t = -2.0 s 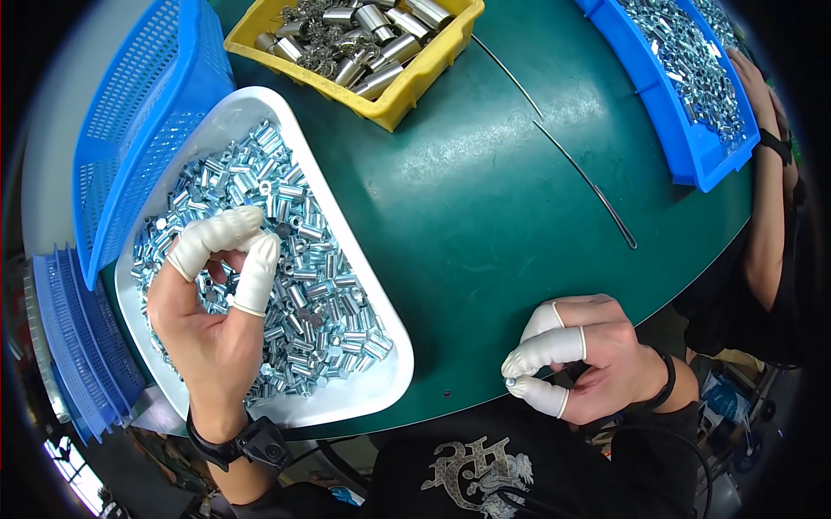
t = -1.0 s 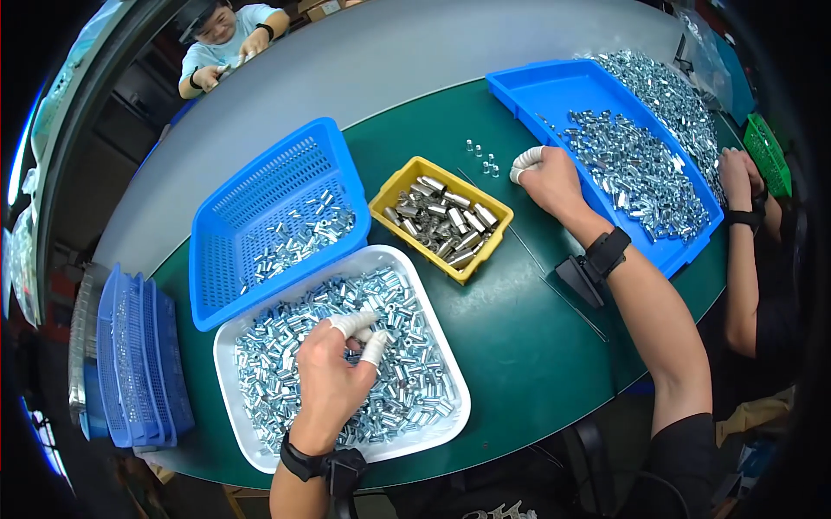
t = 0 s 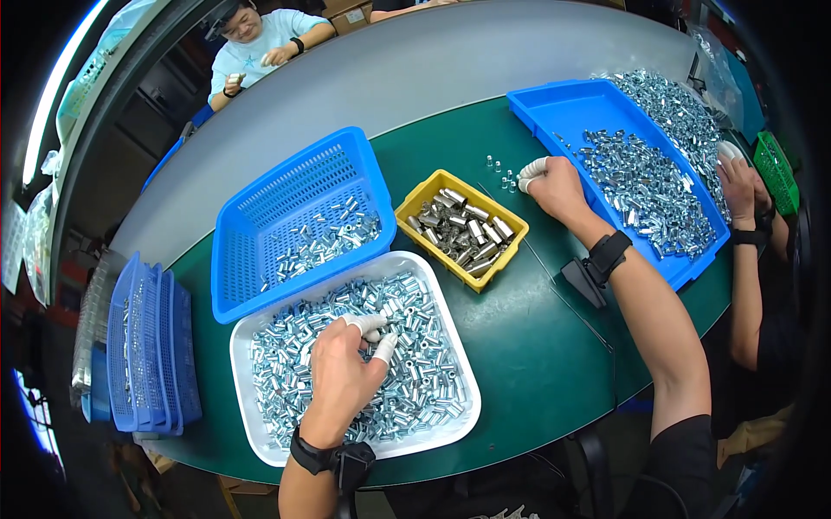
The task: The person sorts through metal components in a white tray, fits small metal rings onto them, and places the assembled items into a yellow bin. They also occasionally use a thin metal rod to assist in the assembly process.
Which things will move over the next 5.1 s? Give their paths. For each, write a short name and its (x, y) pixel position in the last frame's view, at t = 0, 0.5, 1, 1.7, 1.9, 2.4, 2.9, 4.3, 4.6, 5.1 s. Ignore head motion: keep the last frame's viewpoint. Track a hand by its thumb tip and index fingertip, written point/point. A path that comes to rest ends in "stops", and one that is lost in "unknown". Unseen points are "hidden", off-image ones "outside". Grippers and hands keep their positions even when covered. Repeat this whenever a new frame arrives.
left hand: (387, 342)/(380, 322) (388, 341)/(380, 323) (395, 338)/(386, 319) (342, 353)/(345, 336) (351, 352)/(354, 336) (357, 345)/(356, 333) (337, 338)/(335, 328) (384, 428)/(384, 411) (388, 436)/(394, 421) (385, 441)/(394, 425)
right hand: (522, 185)/(522, 180) (526, 188)/(525, 182) (540, 171)/(540, 155) (393, 352)/(391, 343) (385, 347)/(387, 338) (388, 348)/(392, 337) (372, 349)/(372, 337) (416, 432)/(402, 420) (423, 443)/(410, 422) (421, 442)/(407, 423)

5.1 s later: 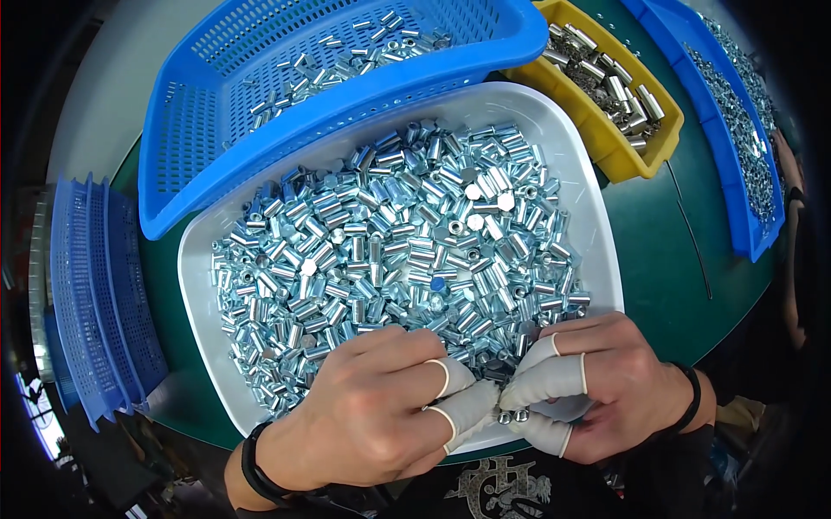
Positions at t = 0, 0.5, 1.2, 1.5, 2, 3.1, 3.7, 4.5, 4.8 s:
pair of silver metal sleeves: (513, 416) (514, 387) hidden hidden hidden hidden hidden hidden hidden
pair of silver metal sleeves: hidden hidden hidden hidden hidden (486, 336) (487, 362) (489, 393) (476, 388)
left hand: (454, 415)/(476, 395) (399, 309)/(398, 278) (392, 316)/(400, 287) (417, 325)/(420, 301) (424, 336)/(422, 334) (463, 344)/(471, 340) (491, 372)/(504, 352) (480, 399)/(482, 378) (478, 393)/(462, 377)
right hand: (522, 422)/(511, 399) (514, 395)/(513, 384) (397, 58)/(411, 40) (487, 320)/(478, 295) (488, 334)/(479, 315) (499, 335)/(473, 348) (494, 381)/(479, 363) (509, 366)/(484, 384) (499, 380)/(485, 384)

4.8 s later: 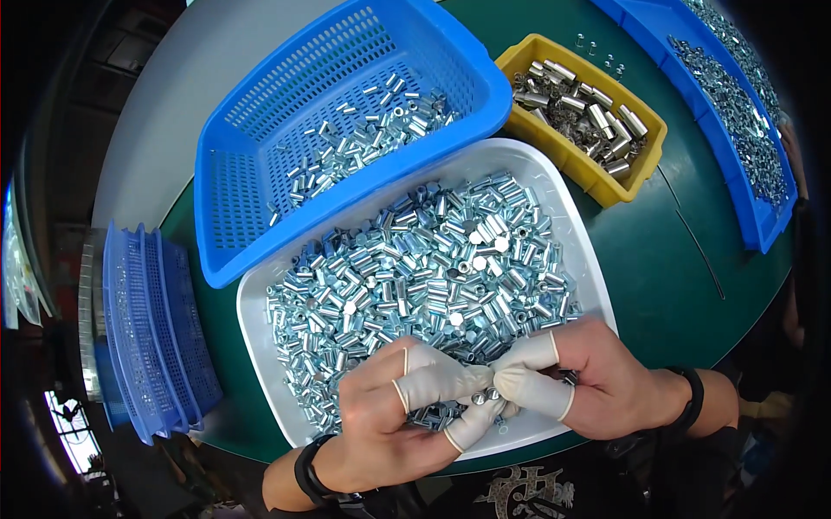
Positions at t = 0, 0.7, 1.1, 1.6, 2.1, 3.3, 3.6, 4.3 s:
pair of silver metal sleeves: (486, 396) (501, 420) (503, 420) (507, 420) (506, 420) hidden hidden hidden
left hand: (489, 401)/(471, 385) (502, 429)/(489, 404) (498, 427)/(484, 404) (498, 426)/(488, 404) (487, 432)/(480, 408) (309, 160)/(290, 168) (404, 73)/(383, 66) (591, 91)/(585, 79)
right hand: (505, 389)/(496, 393) (504, 418)/(516, 406) (513, 420)/(516, 411) (516, 409)/(516, 406) (514, 410)/(517, 407) (474, 379)/(472, 380) (457, 389)/(460, 382) (457, 372)/(453, 369)

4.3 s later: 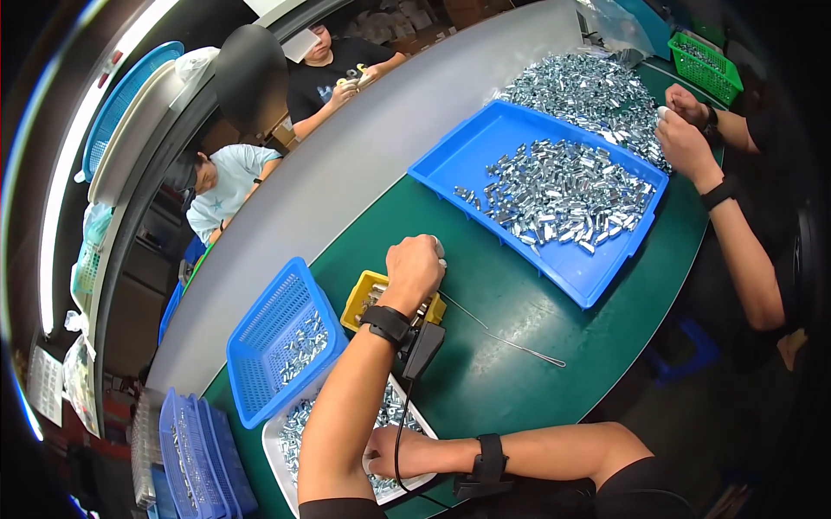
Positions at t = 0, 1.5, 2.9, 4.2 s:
left hand: (438, 265)/(434, 256) (381, 468)/(373, 458) (370, 464)/(360, 453) (383, 463)/(368, 441)
right hand: (376, 465)/(380, 466) (394, 456)/(386, 449) (372, 452)/(376, 458) (380, 450)/(374, 445)

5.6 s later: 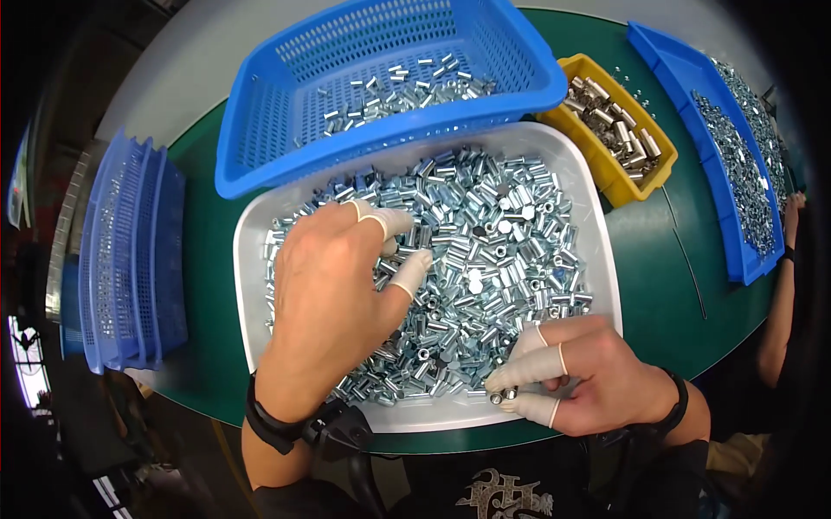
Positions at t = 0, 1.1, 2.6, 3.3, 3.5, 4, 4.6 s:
pair of silver metal sleeves: (503, 396) (505, 414) hidden hidden hidden hidden hidden
pair of silver metal sleeves: hidden hidden hidden (503, 278) (527, 301) (502, 374) (492, 412)
left hand: (401, 260)/(401, 226) (403, 278)/(403, 243) (385, 271)/(404, 256) (483, 288)/(481, 266) (502, 323)/(505, 299) (466, 369)/(473, 360) (404, 293)/(418, 268)
right hand: (507, 407)/(491, 389) (515, 420)/(496, 402) (463, 287)/(441, 269) (508, 304)/(496, 276) (521, 320)/(509, 287) (509, 380)/(494, 364) (504, 416)/(486, 399)

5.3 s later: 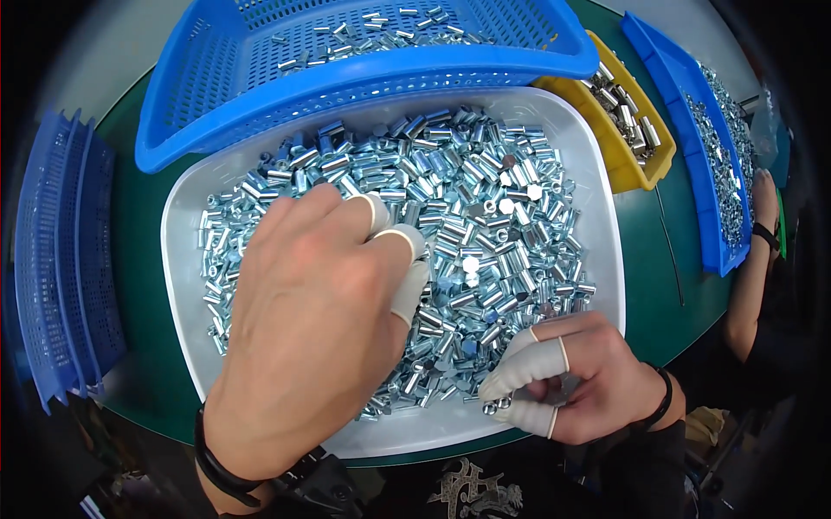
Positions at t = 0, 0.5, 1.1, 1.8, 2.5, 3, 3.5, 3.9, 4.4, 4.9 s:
pair of silver metal sleeves: hidden hidden hidden hidden (526, 282) (517, 308) (510, 384) (503, 396) (502, 399) (513, 395)
left hand: (391, 279)/(398, 255) (412, 277)/(397, 251) (430, 265)/(413, 244) (410, 258)/(413, 242) (438, 282)/(442, 264) (476, 325)/(513, 300) (480, 371)/(537, 333) (403, 284)/(429, 231) (398, 302)/(410, 258) (408, 299)/(414, 259)
right hand: (506, 411)/(486, 397) (504, 407)/(490, 393) (491, 18)/(489, 3) (501, 292)/(493, 263) (523, 309)/(523, 284) (516, 324)/(501, 291) (510, 385)/(499, 372) (518, 401)/(506, 383) (508, 403)/(503, 385) (523, 396)/(510, 376)

